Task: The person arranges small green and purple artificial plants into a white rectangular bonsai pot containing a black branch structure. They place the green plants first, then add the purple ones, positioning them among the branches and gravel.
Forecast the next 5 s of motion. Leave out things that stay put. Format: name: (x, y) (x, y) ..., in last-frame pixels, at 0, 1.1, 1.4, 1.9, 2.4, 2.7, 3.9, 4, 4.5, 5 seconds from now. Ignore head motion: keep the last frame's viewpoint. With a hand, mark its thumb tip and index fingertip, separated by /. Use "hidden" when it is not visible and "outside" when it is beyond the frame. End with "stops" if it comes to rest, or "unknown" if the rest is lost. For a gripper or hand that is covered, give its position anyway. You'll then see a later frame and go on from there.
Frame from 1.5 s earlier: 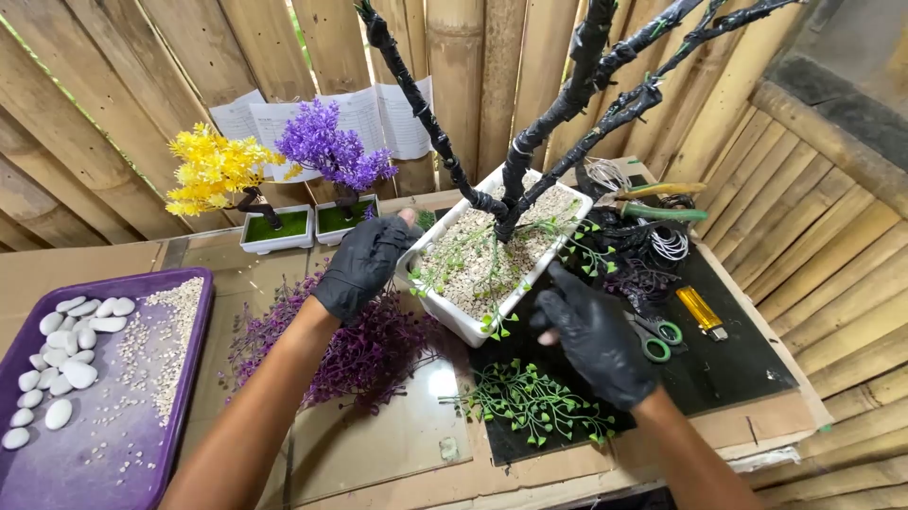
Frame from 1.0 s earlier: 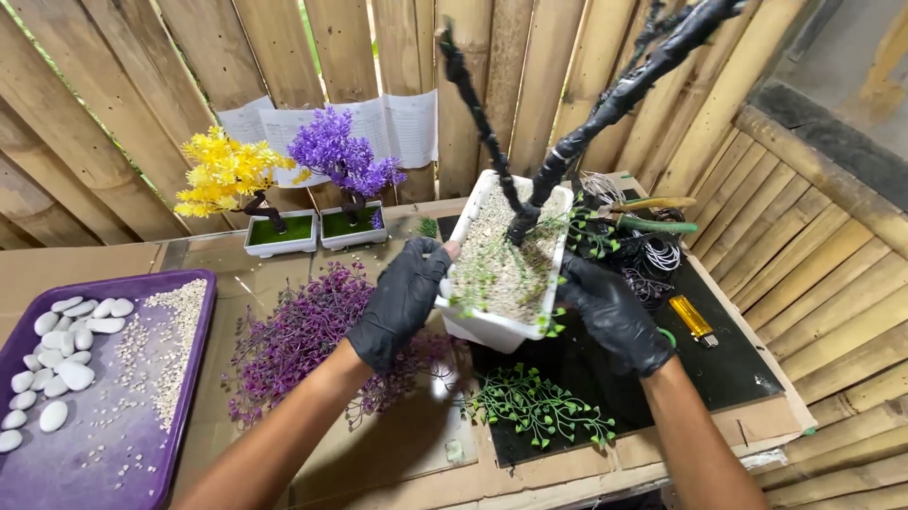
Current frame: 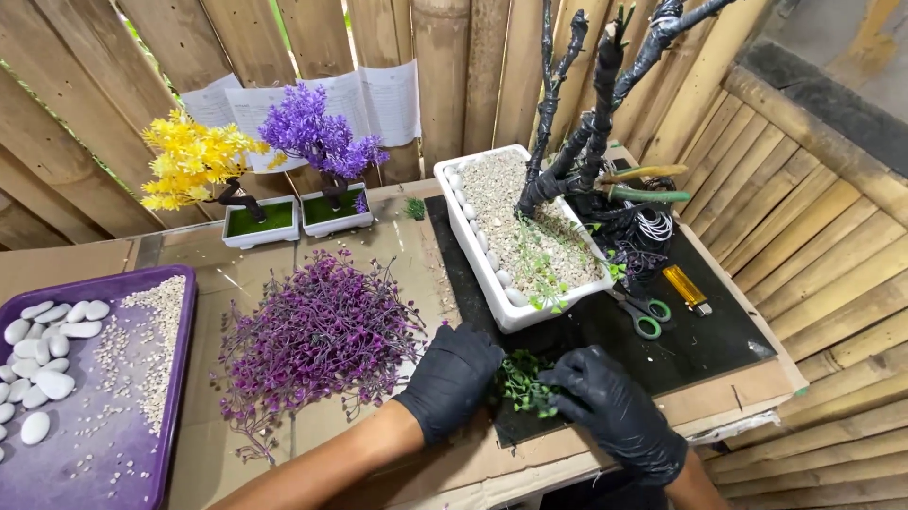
green artificial sprig: (522, 380) (489, 365) (487, 378) (455, 355) (469, 289) (465, 297) hidden hidden hidden hidden
left hand: (475, 382)/(485, 371) (474, 337)/(492, 350) (487, 366)/(502, 378) (461, 350)/(462, 349) (479, 300)/(460, 287) (469, 315)/(452, 288) (477, 184)/(483, 195) stops
right hand: (551, 396)/(539, 371) (523, 367)/(508, 363) (495, 392)/(527, 330) (539, 382)/(536, 345) (518, 343)/(508, 336) (519, 331)/(506, 333) (578, 298)/(572, 281) stops

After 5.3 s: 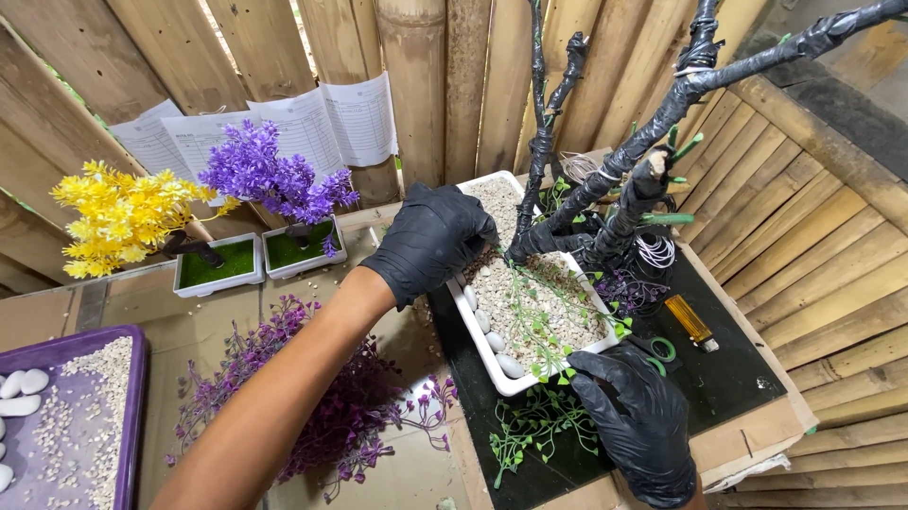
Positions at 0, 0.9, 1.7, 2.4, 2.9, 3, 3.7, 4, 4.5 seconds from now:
green artificial sprig: (508, 448) (508, 448) (508, 448) (508, 448) (508, 448) (508, 448) (490, 456) (515, 465) (501, 459)
left hand: (462, 238)/(473, 254) (470, 233)/(478, 249) (471, 237)/(474, 253) (438, 258)/(467, 219) (469, 304)/(473, 245) (462, 351)/(468, 317) (457, 453)/(465, 437) (432, 462)/(443, 443) (440, 463)/(449, 435)
right hand: (580, 377)/(575, 355) (577, 380)/(576, 357) (575, 375)/(574, 356) (539, 447)/(529, 422) (543, 435)/(536, 427) (548, 440)/(544, 435) (516, 478)/(515, 447) (542, 442)/(536, 436) (533, 458)/(535, 421)

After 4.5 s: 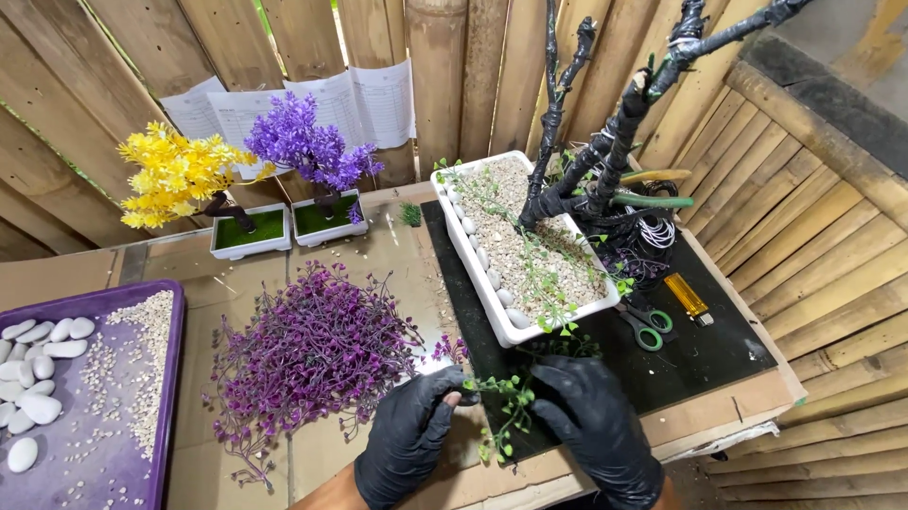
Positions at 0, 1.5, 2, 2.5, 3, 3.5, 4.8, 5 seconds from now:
white bonsai pot with black branches: (524, 246) (522, 243) (533, 257) (541, 260) stops
left hand: (451, 396)/(459, 375) (433, 215)/(426, 208) (455, 340)/(421, 271) (470, 386)/(426, 305) (458, 406)/(449, 359) (483, 420)/(495, 413) (550, 386)/(549, 395) (574, 380)/(565, 398)
right hand: (535, 404)/(538, 371) (625, 251)/(618, 235) (630, 226)/(611, 205) (627, 218)/(612, 202) (670, 239)/(656, 234) (594, 375)/(589, 370) (599, 362)/(598, 357) (582, 371)/(578, 367)

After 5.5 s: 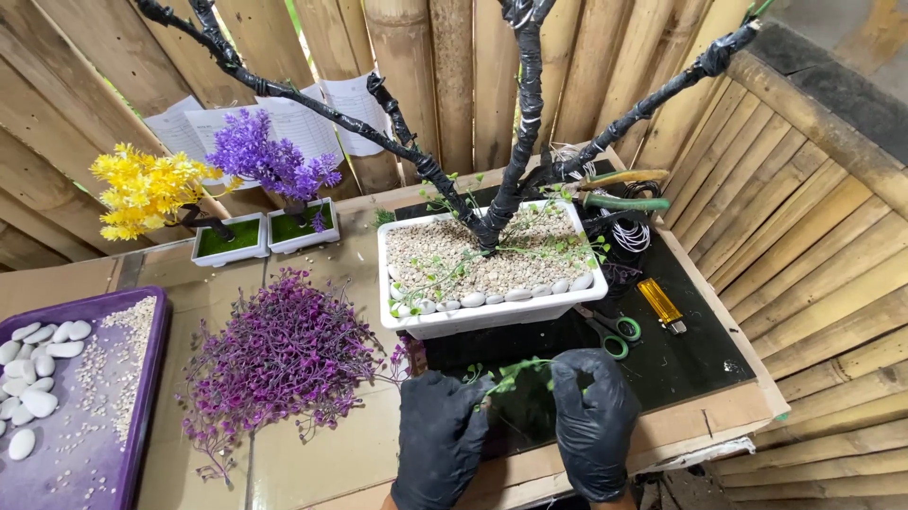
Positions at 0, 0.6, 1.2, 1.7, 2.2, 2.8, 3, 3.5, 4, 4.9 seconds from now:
green artificial sprig: (519, 374) (542, 383) (512, 348) (507, 294) (501, 299) (500, 297) (500, 296) (501, 297) (500, 298) (494, 291)
left hand: (484, 401)/(492, 381) (486, 426)/(478, 363) (525, 355)/(515, 373) (516, 328)/(514, 302) (504, 321)/(497, 308) (506, 318)/(495, 314) (505, 320)/(496, 311) (504, 320)/(496, 310) (502, 323)/(497, 305) (485, 324)/(478, 303)
right hand: (562, 361)/(562, 364) (556, 367)/(552, 361) (507, 319)/(510, 311) (516, 245)/(527, 244) (511, 237)/(519, 244) (506, 239)/(514, 246) (505, 239)/(515, 247) (506, 238)/(515, 245) (505, 232)/(516, 246) (512, 237)/(511, 229)

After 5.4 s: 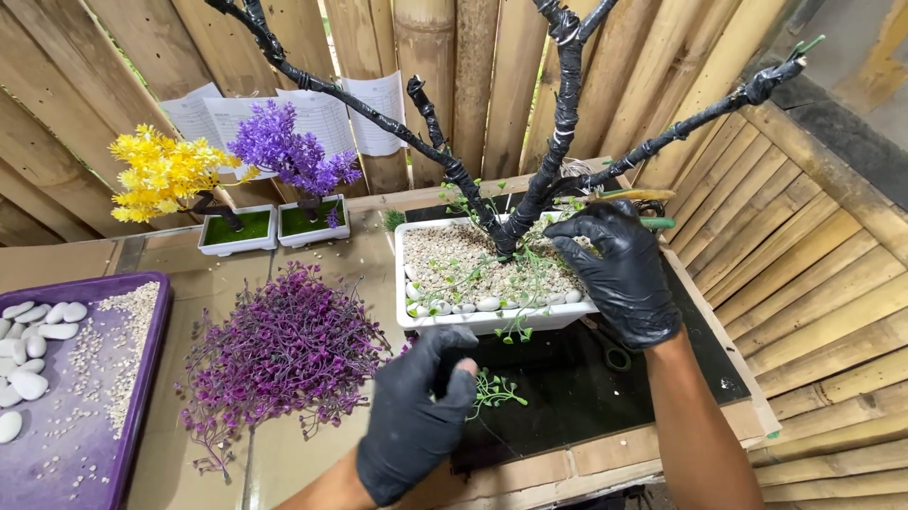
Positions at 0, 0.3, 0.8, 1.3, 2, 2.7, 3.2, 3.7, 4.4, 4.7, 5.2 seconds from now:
green artificial sprig: (495, 390) (495, 390) (495, 390) (495, 390) (534, 360) (393, 394) (392, 202) (410, 201) (414, 200) (423, 188) (426, 192)
left hand: (470, 361)/(475, 354) (447, 250)/(441, 238) (483, 192)/(474, 195) (436, 210)/(432, 212) (481, 492)/(475, 431) (435, 420)/(432, 417) (440, 214)/(414, 227) (454, 219)/(449, 217) (457, 221)/(433, 232) (466, 214)/(433, 225) (470, 212)/(454, 219)
right hand: (556, 237)/(549, 232) (530, 242)/(540, 242) (522, 242)/(534, 249) (571, 298)/(586, 313) (576, 394)/(577, 397) (445, 431)/(449, 432) (577, 324)/(575, 312) (572, 327)/(572, 314) (567, 335)/(565, 314) (567, 339)/(566, 318) (551, 327)/(552, 304)

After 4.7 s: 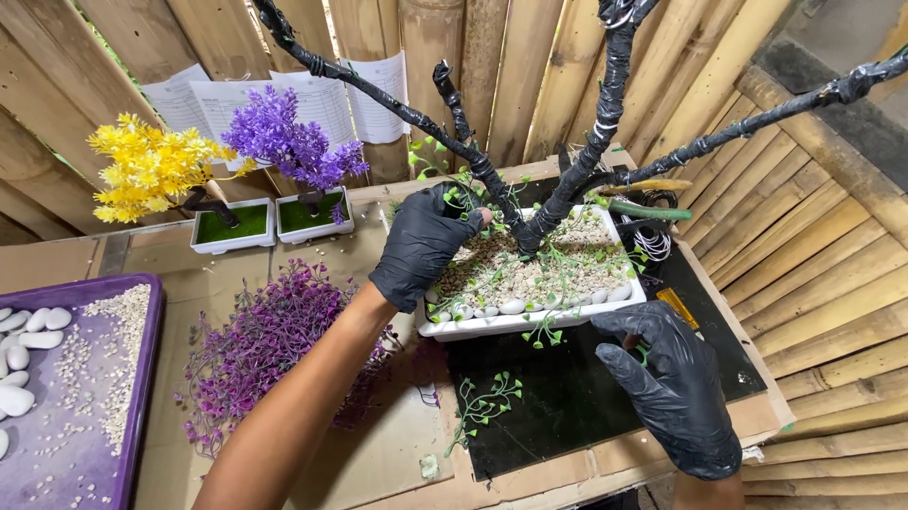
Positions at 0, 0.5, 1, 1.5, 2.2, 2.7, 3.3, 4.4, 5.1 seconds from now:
green artificial sprig: (450, 184) (452, 189) (471, 167) (470, 169) (472, 173) (458, 196) stops
green artificial sprig: (484, 407) (484, 407) (484, 407) (484, 407) (484, 407) (484, 407) (514, 459) (604, 375) (565, 319)
left hand: (489, 209)/(453, 223) (493, 207)/(476, 215) (504, 217)/(486, 234) (509, 215)/(499, 228) (496, 211)/(484, 225) (429, 217)/(430, 224) (501, 476)/(500, 414) (572, 330)/(578, 340) (559, 285)/(560, 269)
right hand: (603, 344)/(601, 321) (589, 333)/(590, 309) (544, 278)/(566, 255) (520, 234)/(527, 223) (525, 236)/(529, 219) (503, 413)/(492, 397) (522, 439)/(520, 439) (598, 339)/(593, 329) (579, 289)/(585, 289)

